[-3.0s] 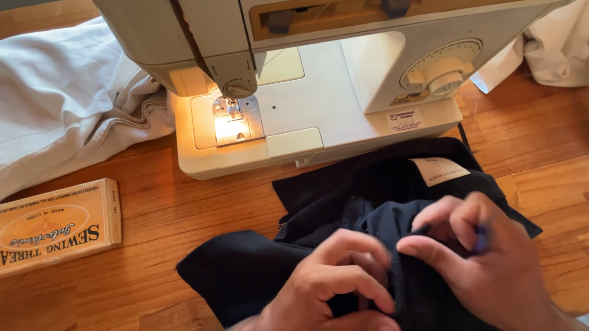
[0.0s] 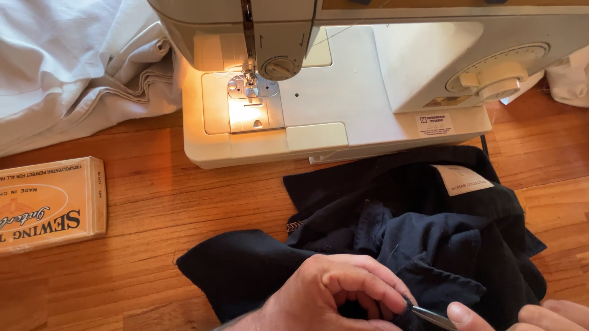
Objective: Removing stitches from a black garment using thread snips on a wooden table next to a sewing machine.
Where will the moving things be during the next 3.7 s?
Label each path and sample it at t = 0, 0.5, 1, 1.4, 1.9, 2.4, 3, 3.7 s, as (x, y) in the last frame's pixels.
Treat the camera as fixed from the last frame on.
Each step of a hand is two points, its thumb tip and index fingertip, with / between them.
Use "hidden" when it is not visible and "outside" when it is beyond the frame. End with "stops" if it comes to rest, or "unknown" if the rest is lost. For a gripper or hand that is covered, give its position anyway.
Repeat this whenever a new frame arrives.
black garment: (377, 239) (375, 239) (378, 239) (378, 239) (383, 244) (387, 271) (391, 273) (382, 268)
blue thread snips: hidden hidden (433, 324) (426, 324) (470, 310) outside outside (470, 293)
left hand: outside/(401, 313) outside/(401, 315) outside/(397, 315) outside/(395, 314) outside/(409, 323) outside outside outside

